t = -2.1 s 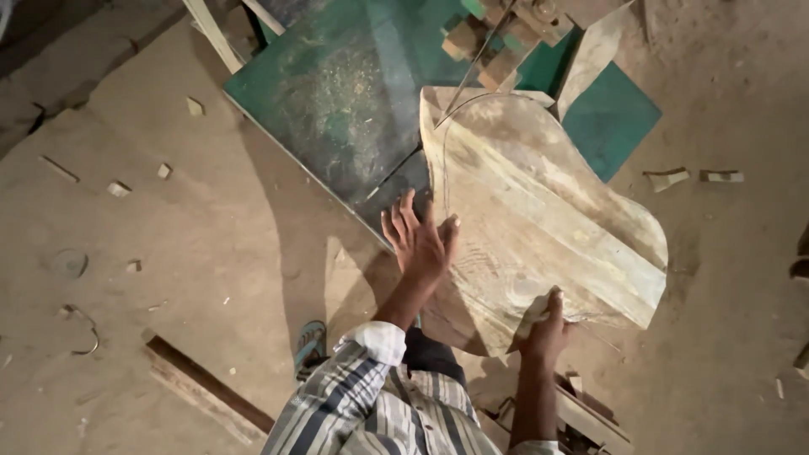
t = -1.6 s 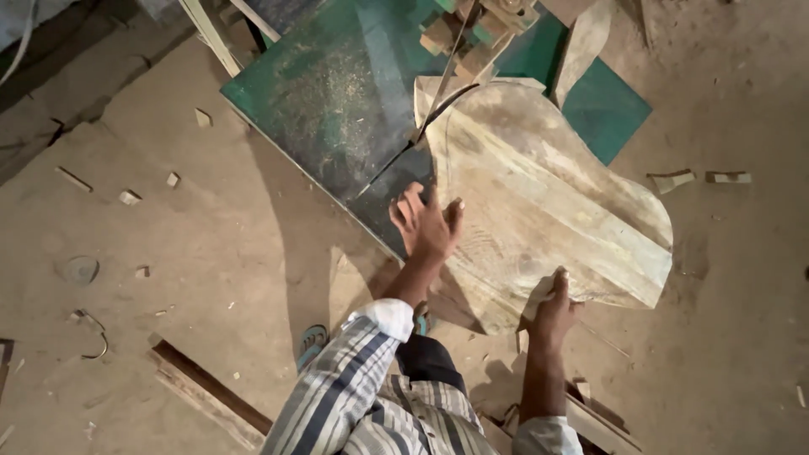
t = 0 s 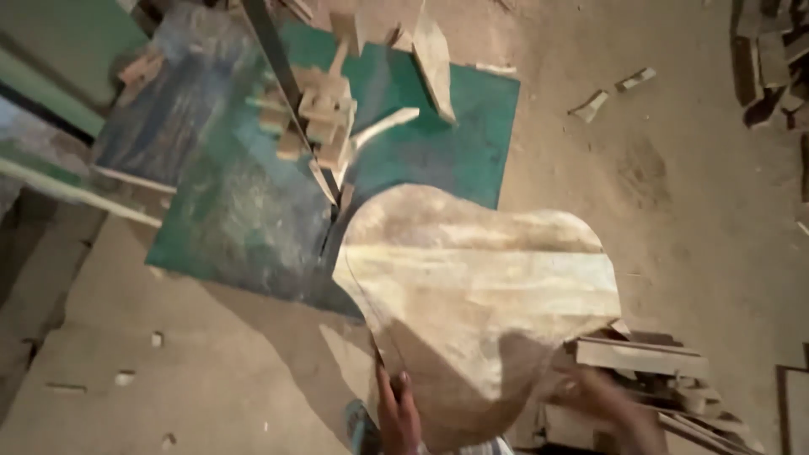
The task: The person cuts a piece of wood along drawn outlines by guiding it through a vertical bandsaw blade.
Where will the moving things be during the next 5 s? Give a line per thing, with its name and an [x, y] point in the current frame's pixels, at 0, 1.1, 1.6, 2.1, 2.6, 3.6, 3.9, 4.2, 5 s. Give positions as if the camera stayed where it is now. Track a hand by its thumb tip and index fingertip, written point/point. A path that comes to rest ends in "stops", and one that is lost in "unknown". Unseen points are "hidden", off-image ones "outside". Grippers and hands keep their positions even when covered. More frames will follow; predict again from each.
large curved wooden board: [470, 297] hidden hidden hidden [439, 263] [467, 303] [465, 290] [476, 274] [473, 257]
leaf-shaped wood offcut: [432, 61] [435, 102] [412, 44] [441, 40] hidden hidden hidden hidden hidden
thin arched wood offcut: [370, 134] [381, 155] [376, 74] [451, 34] hidden hidden hidden hidden hidden
right hand: [544, 378]/[547, 352] [453, 190]/[459, 184] [428, 113]/[420, 87] [563, 214]/[592, 192] [475, 336]/[499, 323] [552, 313]/[585, 303] [550, 288]/[577, 270] [558, 263]/[577, 247] [550, 302]/[577, 273]

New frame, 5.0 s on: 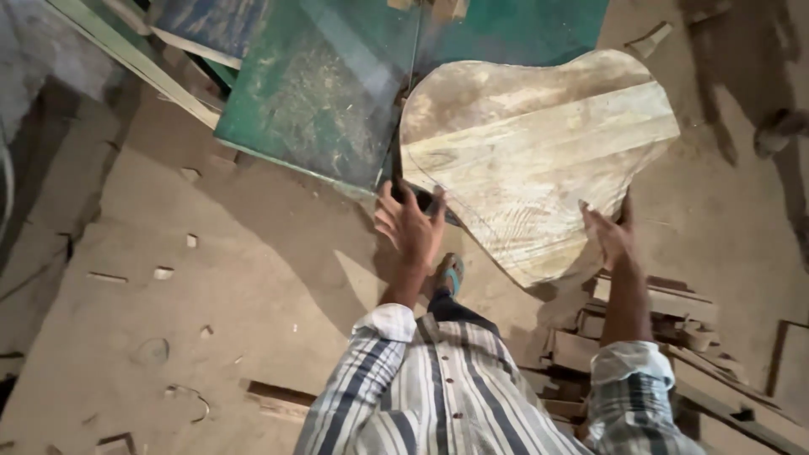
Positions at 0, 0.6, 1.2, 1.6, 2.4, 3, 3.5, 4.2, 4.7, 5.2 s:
left hand: [446, 199]/[399, 182] [456, 202]/[405, 182] [455, 202]/[403, 182] [453, 198]/[406, 179] [450, 193]/[416, 183] [451, 195]/[433, 193] [450, 193]/[428, 178] [443, 192]/[425, 173] [435, 190]/[419, 174] [434, 186]/[419, 172]
right hand: [589, 214]/[618, 192] [590, 216]/[621, 187] [593, 215]/[624, 185] [592, 215]/[627, 185] [592, 215]/[624, 188] [584, 213]/[615, 193] [582, 220]/[618, 196] [572, 235]/[618, 220] [562, 236]/[603, 220] [559, 242]/[603, 224]

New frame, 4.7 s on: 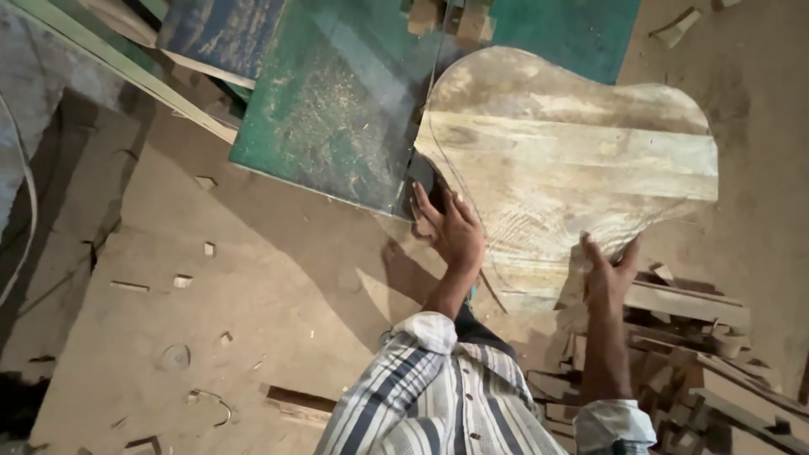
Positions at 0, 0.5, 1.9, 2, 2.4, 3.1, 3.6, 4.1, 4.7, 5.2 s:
large curved wooden board: [556, 171] [559, 172] [565, 174] [565, 174] [564, 171] [569, 173] [574, 171] [569, 167] stops
left hand: [460, 196]/[443, 178] [460, 192]/[444, 177] [457, 195]/[448, 180] [457, 195]/[447, 180] [456, 191]/[447, 176] [474, 204]/[449, 183] [473, 202]/[452, 179] [470, 201]/[448, 178] [473, 193]/[452, 171] [476, 215]/[447, 189]
right hand: [588, 241]/[632, 225] [587, 249]/[633, 231] [578, 260]/[629, 242] [578, 260]/[627, 244] [577, 257]/[623, 240] [619, 234]/[658, 231] [629, 239]/[644, 237] [625, 236]/[652, 240] [624, 231]/[652, 241] [621, 226]/[647, 236]

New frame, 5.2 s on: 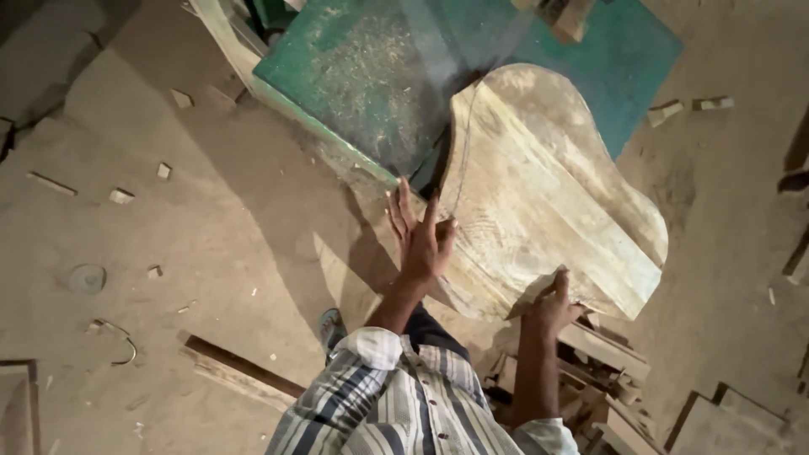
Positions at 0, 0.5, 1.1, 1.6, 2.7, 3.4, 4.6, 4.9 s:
large curved wooden board: [544, 202] [543, 193] [539, 201] [538, 209] [524, 204] [527, 207] [531, 200] [534, 201]
left hand: [456, 223]/[439, 190] [460, 219]/[439, 189] [455, 224]/[438, 194] [453, 218]/[439, 188] [430, 224]/[415, 202] [435, 217]/[422, 195] [436, 219]/[419, 202] [436, 219]/[418, 202]
right hand: [565, 272]/[579, 287] [570, 265]/[577, 279] [563, 273]/[554, 278] [557, 276]/[550, 285] [540, 273]/[538, 280] [543, 273]/[538, 280] [614, 287]/[636, 276] [617, 287]/[636, 276]

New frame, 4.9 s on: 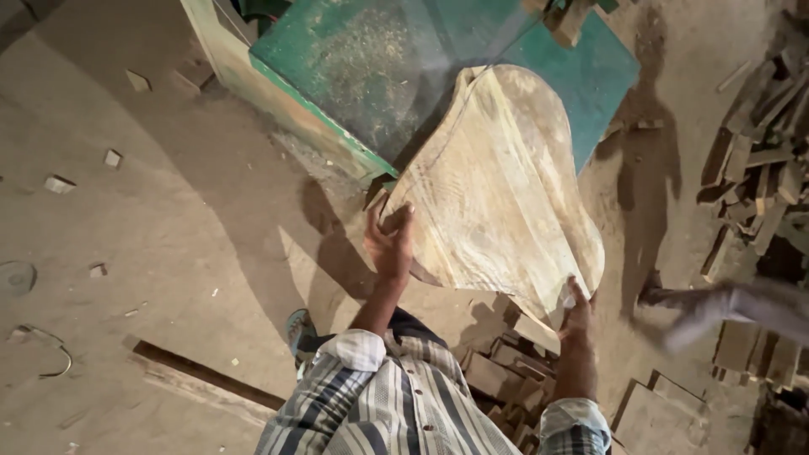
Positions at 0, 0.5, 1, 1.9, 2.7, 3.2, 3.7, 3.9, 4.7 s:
left hand: [409, 209]/[390, 192] [409, 208]/[386, 192] [411, 218]/[387, 193] [382, 209]/[372, 186] [389, 196]/[378, 183] [393, 196]/[384, 185] [390, 189]/[382, 180] stops
right hand: [572, 280]/[587, 270] [571, 277]/[585, 268] [589, 281]/[584, 268] [613, 369]/[584, 334] [560, 278]/[576, 275] [561, 280]/[579, 275] [559, 283]/[576, 277] stops

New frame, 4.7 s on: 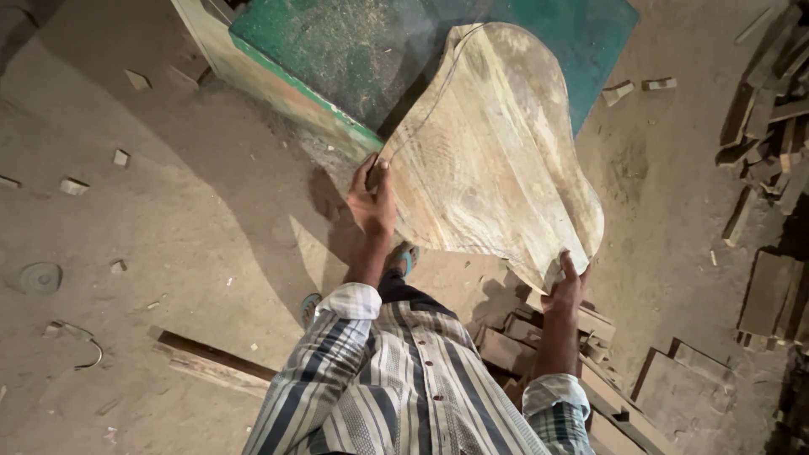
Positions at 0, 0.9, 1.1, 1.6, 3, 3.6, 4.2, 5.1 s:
large curved wooden board: [493, 154] [492, 157] [489, 157] [488, 154] [484, 151] [478, 156] [476, 165] [467, 164]
left hand: [383, 165]/[375, 155] [400, 189]/[368, 179] [413, 194]/[378, 184] [422, 199]/[378, 187] [410, 182]/[357, 178] [402, 173]/[350, 166] [397, 178]/[354, 166] [391, 159]/[346, 148]
right hand: [565, 254]/[581, 248] [563, 255]/[578, 248] [562, 255]/[577, 249] [563, 255]/[578, 247] [558, 254]/[572, 251] [547, 261]/[565, 256] [547, 265]/[563, 259] [529, 270]/[538, 270]

